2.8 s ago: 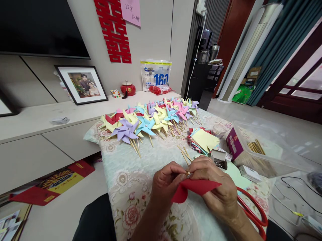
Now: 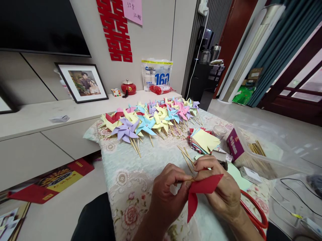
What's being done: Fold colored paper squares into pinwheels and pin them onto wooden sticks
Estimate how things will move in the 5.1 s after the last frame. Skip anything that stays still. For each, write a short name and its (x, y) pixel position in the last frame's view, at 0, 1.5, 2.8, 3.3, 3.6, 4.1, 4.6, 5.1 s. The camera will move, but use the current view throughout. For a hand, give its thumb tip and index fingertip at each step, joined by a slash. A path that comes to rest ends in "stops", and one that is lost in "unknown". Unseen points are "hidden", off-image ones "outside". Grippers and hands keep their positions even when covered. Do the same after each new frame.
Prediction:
red paper pinwheel on a wooden stick: (198, 187) (183, 162) (183, 166) (183, 164) (178, 161) (184, 164) (173, 156) (174, 157)
left hand: (189, 181)/(193, 183) (189, 161)/(184, 166) (188, 165)/(183, 170) (186, 163)/(180, 169) (181, 161)/(177, 165) (187, 164)/(184, 168) (178, 159)/(173, 163) (180, 159)/(174, 165)
right hand: (201, 178)/(195, 184) (198, 161)/(195, 150) (194, 163)/(188, 161) (194, 164)/(189, 156) (189, 167)/(185, 160) (188, 172)/(185, 162) (179, 181)/(182, 184) (179, 188)/(182, 187)

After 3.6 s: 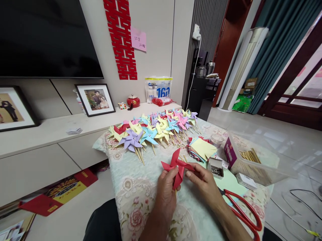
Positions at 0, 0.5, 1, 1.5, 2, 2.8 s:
left hand: (179, 166)/(176, 171) (184, 169)/(182, 174) (176, 164)/(172, 168) (178, 164)/(173, 171) (174, 164)/(161, 154) (170, 164)/(164, 156)
right hand: (186, 172)/(183, 166) (185, 176)/(183, 168) (177, 185)/(181, 188) (178, 191)/(181, 191) (180, 188)/(183, 188) (180, 187)/(183, 188)

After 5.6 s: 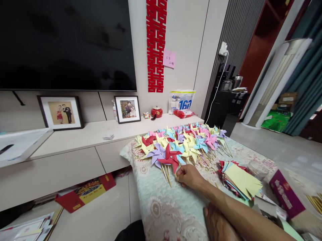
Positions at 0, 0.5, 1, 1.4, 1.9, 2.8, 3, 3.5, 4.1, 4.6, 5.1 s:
right hand: (179, 179)/(178, 180) (217, 210)/(208, 204) (282, 198)/(261, 190) (280, 205)/(258, 197) (278, 209)/(251, 191) (272, 196)/(260, 176) (271, 195)/(259, 177) (268, 190)/(257, 176) stops

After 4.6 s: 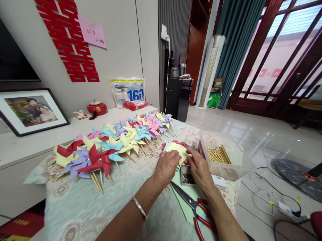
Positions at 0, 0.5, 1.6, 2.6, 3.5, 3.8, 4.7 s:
pale yellow paper square: (178, 151) (178, 152) (173, 155) (146, 196) (148, 185) (149, 182) (148, 201)
left hand: (178, 160)/(181, 161) (179, 160)/(182, 161) (154, 153)/(157, 151) (138, 189)/(139, 189) (133, 183)/(136, 184) (130, 181)/(150, 188) (152, 195)/(149, 178)
right hand: (189, 157)/(185, 149) (189, 157)/(185, 149) (188, 156)/(185, 147) (154, 193)/(155, 169) (156, 185)/(158, 189) (162, 184)/(154, 187) (150, 195)/(151, 176)

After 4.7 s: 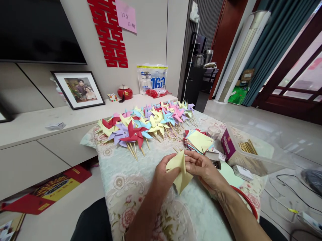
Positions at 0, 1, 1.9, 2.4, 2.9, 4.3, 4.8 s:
pale yellow paper square: (180, 171) (180, 161) (176, 160) (176, 160) (178, 161) (173, 160) (175, 159)
left hand: (183, 167)/(178, 155) (185, 165)/(184, 161) (181, 163)/(179, 162) (184, 165)/(180, 161) (180, 164)/(173, 156) (178, 161)/(175, 164) (172, 157)/(171, 160)
right hand: (185, 165)/(182, 153) (183, 164)/(183, 152) (182, 164)/(181, 158) (183, 164)/(182, 159) (184, 163)/(184, 164) (179, 167)/(183, 173) (180, 166)/(184, 172)

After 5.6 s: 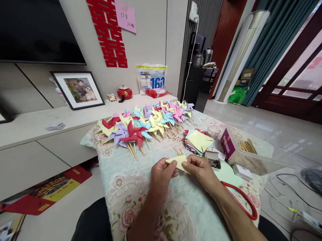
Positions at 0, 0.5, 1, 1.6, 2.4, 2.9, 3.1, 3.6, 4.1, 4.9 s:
pale yellow paper square: (179, 162) (178, 163) (175, 160) (171, 185) (169, 183) (172, 185) (170, 184) (169, 184) (168, 184) outside
left hand: (178, 160)/(176, 164) (179, 162)/(176, 166) (177, 161)/(175, 162) (156, 183)/(167, 179) (173, 217)/(173, 195) (172, 217)/(173, 197) (172, 217)/(173, 196) (170, 214)/(171, 191) (163, 211)/(164, 189) outside
right hand: (181, 162)/(186, 169) (181, 164)/(185, 167) (180, 167)/(180, 162) (184, 176)/(176, 179) (179, 213)/(168, 195) (189, 217)/(175, 198) (185, 211)/(175, 195) (180, 212)/(171, 197) (180, 198)/(173, 190) outside/(202, 229)

